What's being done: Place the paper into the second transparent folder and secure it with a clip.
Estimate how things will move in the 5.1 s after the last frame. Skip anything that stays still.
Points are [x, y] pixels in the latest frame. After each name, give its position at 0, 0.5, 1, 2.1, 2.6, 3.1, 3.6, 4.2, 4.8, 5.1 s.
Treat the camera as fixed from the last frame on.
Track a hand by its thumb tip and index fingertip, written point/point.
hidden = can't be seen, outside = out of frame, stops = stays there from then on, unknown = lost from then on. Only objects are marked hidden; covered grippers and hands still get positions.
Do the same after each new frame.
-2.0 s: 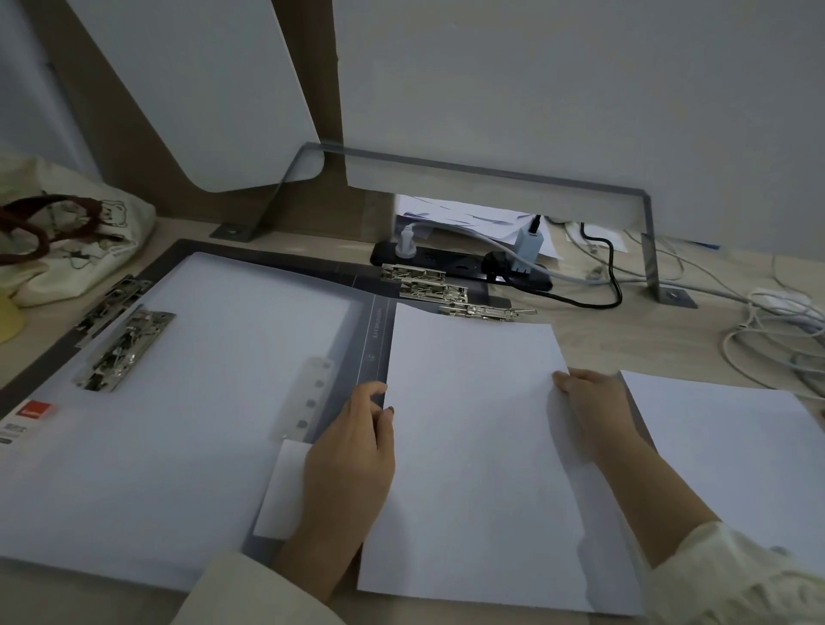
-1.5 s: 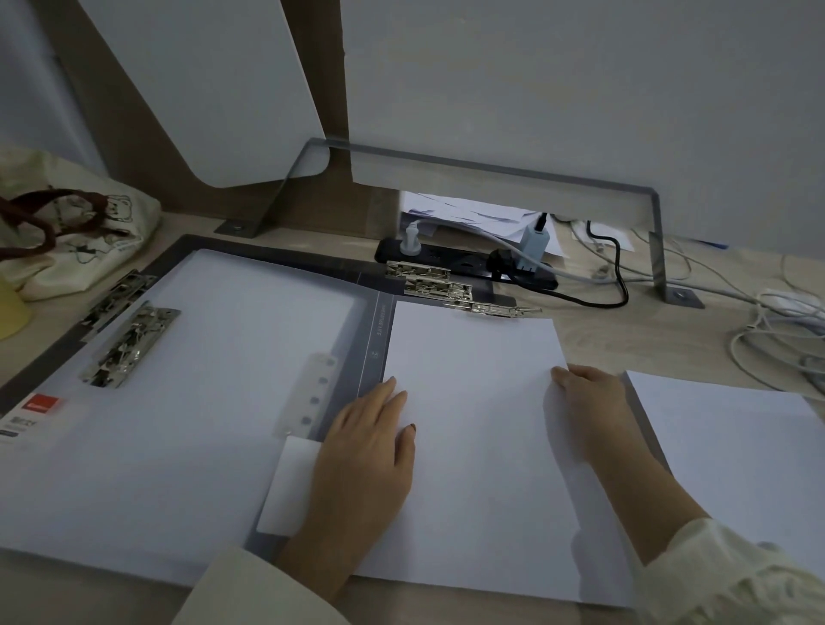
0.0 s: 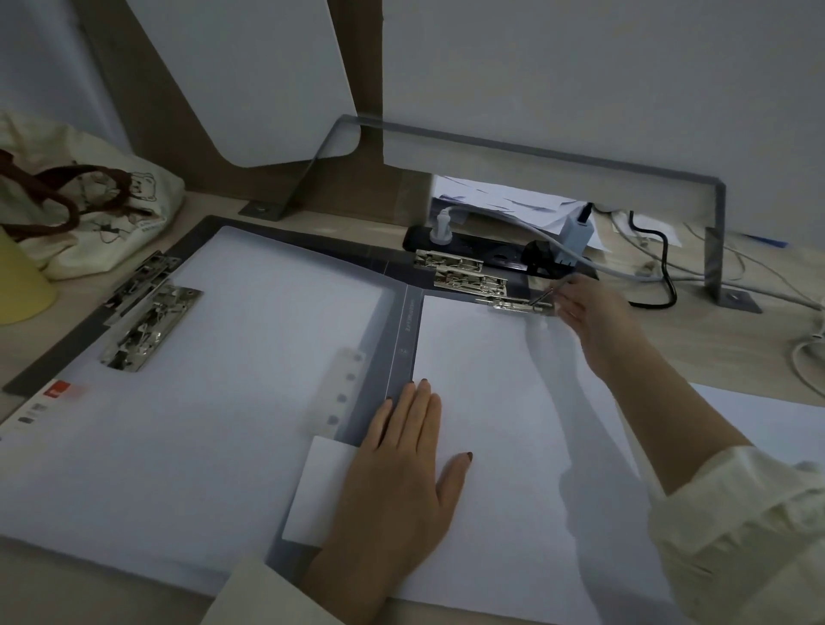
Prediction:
white paper sheets: hidden [738, 426] [738, 426] outside outside outside outside [721, 465] [359, 406] [338, 407]
transparent clip folder: [338, 406] [338, 406] [338, 406] [338, 406] [338, 406] [338, 406] [338, 406] [338, 406] [208, 377] [190, 410]
left hand: [460, 441]/[426, 407] [458, 441]/[427, 408] [460, 440]/[430, 409] outside [803, 611]/outside outside outside [604, 464]/[616, 428] [123, 368]/[108, 340] [126, 359]/[123, 366]
right hand: [562, 289]/[549, 279] [488, 302]/[485, 279] [475, 312]/[479, 283] [774, 528]/[764, 498] [754, 524]/[767, 484] [778, 527]/[769, 492] outside/[791, 494] outside [447, 397]/[431, 377] [411, 395]/[397, 380]

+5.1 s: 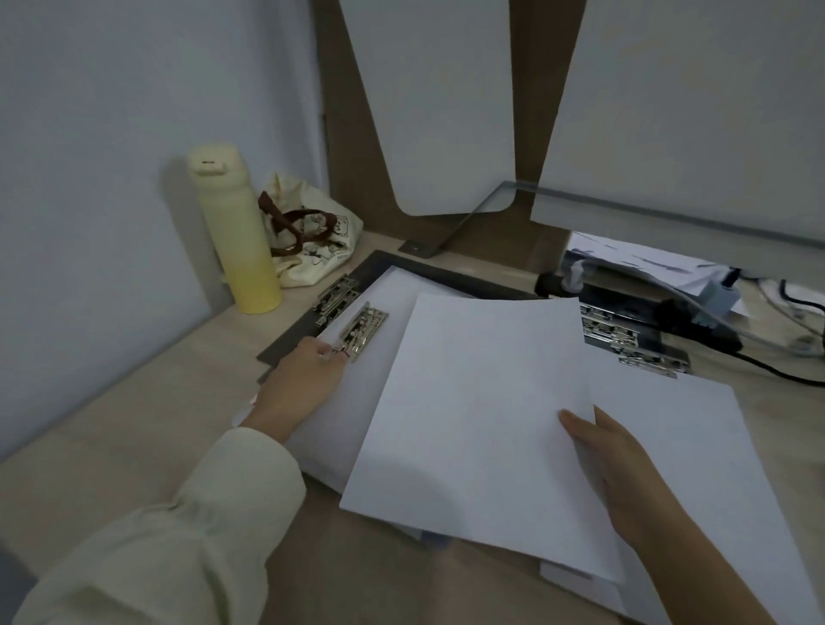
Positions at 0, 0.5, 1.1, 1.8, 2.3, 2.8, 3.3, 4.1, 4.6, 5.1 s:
white paper sheets: [683, 470] [683, 470] [683, 470] [683, 470] [683, 470] [683, 470] [683, 470] [683, 470] [683, 470] outside
white paper sheets: [490, 415] [489, 435] [492, 453] [469, 434] [461, 429] [462, 430] [459, 434] [460, 432] [524, 407] hidden
transparent clip folder: [351, 399] [350, 435] [346, 458] [335, 449] [328, 447] [329, 453] [332, 456] [328, 453] [531, 432] [690, 431]
left hand: [344, 349]/[335, 354] [352, 377]/[362, 393] [363, 332]/[369, 364] [365, 344]/[373, 343] [368, 339]/[375, 337] [352, 349]/[368, 345] [352, 371]/[356, 412] [348, 405]/[359, 421] [460, 321]/[477, 321] [673, 473]/[636, 429]
right hand: [558, 415]/[541, 402] [557, 432]/[538, 422] [559, 448]/[540, 430] [536, 430]/[522, 416] [523, 426]/[511, 413] [525, 429]/[513, 415] [526, 428]/[514, 414] [527, 434]/[540, 403] [562, 462]/[543, 456] outside

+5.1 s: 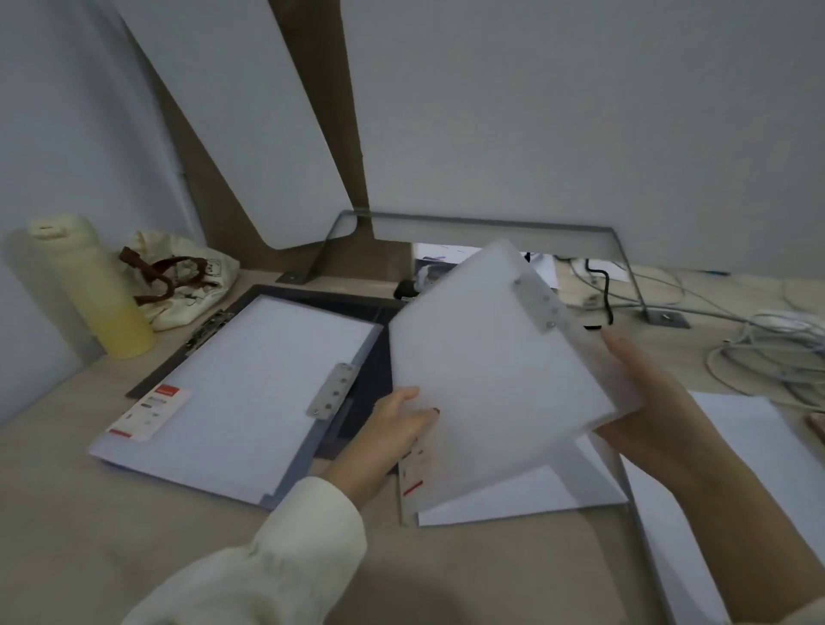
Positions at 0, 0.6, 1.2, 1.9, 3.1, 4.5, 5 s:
transparent clip folder: [500, 380] [490, 376] [265, 358] [225, 386] [206, 386] outside outside
transparent clip folder with paper: [251, 389] [251, 389] [251, 389] [251, 389] [186, 484] outside outside
black clip folders: [374, 374] [374, 374] [374, 374] [374, 374] [374, 374] [331, 373] [333, 373]
left hand: [437, 402]/[426, 379] [438, 403]/[435, 392] [170, 370]/[182, 371] [107, 417]/[119, 415] [147, 424]/[156, 422] outside outside
right hand: [596, 332]/[539, 341] [579, 423]/[572, 418] [367, 402]/[366, 393] [296, 430]/[313, 419] [292, 462]/[274, 457] [247, 431]/[277, 395] [274, 411]/[269, 384]

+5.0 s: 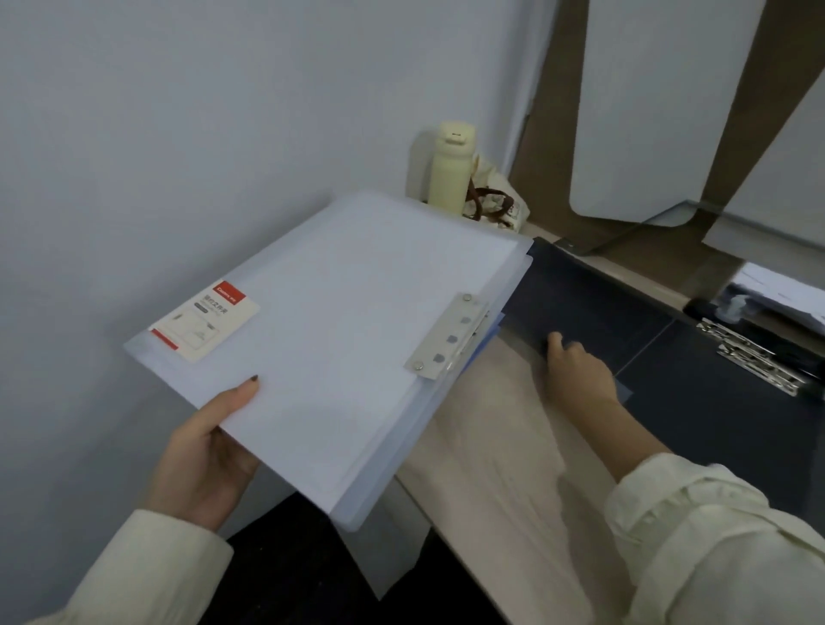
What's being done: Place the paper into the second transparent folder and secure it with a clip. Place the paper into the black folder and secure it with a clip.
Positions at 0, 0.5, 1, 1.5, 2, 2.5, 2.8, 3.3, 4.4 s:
transparent clip folder: [342, 332] [347, 363] [484, 346] [453, 296] [448, 300] [540, 265] stops
transparent clip folder with paper: [384, 466] [385, 493] [513, 448] [475, 404] [466, 401] [464, 396] [464, 396] hidden hidden
black clip folders: [651, 361] [701, 388] [721, 420] [671, 422] [680, 435] [669, 436] [668, 442] [595, 417] [595, 417]
left hand: [260, 381]/[270, 353] [268, 412]/[280, 382] [439, 359]/[443, 342] [464, 356]/[463, 338] [452, 345]/[444, 331] [445, 355]/[447, 376] [488, 356]/[498, 380] outside outside
right hand: [554, 361]/[554, 336] [647, 395]/[654, 332] [679, 434]/[696, 361] [608, 493]/[576, 405] [620, 492]/[599, 404] [570, 492]/[575, 444] [599, 454]/[585, 466] outside outside

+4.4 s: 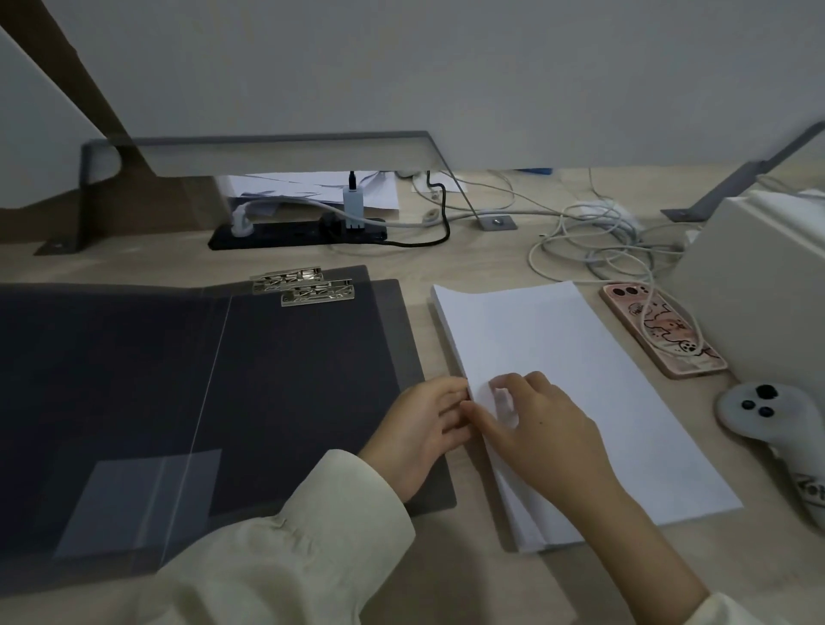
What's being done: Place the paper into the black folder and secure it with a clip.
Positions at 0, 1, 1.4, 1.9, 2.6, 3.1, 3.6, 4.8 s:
white paper sheets: [574, 393] [569, 392] [572, 391] [565, 397] [299, 425] [299, 427] [277, 413] [280, 414]
left hand: [467, 382]/[483, 378] [467, 378]/[477, 374] [469, 386]/[476, 377] [484, 395]/[494, 379] [216, 402]/[198, 355] [211, 403]/[226, 366] [218, 421]/[235, 392] [218, 417]/[236, 392]
right hand: [465, 393]/[487, 359] [499, 383]/[492, 373] [504, 382]/[495, 378] [518, 385]/[504, 370] [394, 380]/[389, 359] [374, 350]/[387, 332] [297, 299]/[292, 280] [390, 283]/[398, 270]

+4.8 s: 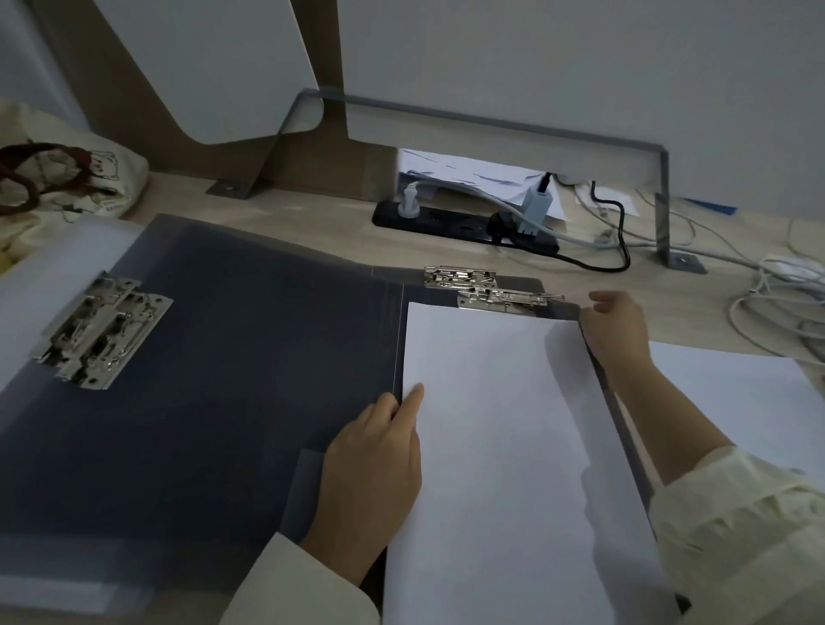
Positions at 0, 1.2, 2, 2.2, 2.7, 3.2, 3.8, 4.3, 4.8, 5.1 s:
white paper sheets: [509, 451] [512, 450] [501, 438] [498, 433] [497, 430] [505, 433] [500, 430] [502, 432] [534, 450] [534, 450]
left hand: [412, 425]/[420, 397] [411, 421]/[416, 388] [409, 402]/[409, 383] [402, 406]/[403, 381] [394, 422]/[400, 385] [440, 408]/[416, 381] [445, 405]/[412, 389] [443, 406]/[412, 396] [537, 448]/[513, 390] [750, 525]/[699, 488]
right hand: [586, 311]/[589, 297] [593, 388]/[604, 392] [587, 363]/[595, 359] [580, 359]/[589, 356] [579, 362]/[596, 357] [559, 290]/[544, 281] [468, 289]/[465, 267] [459, 303]/[463, 278] [710, 408]/[683, 392] [750, 469]/[724, 447]

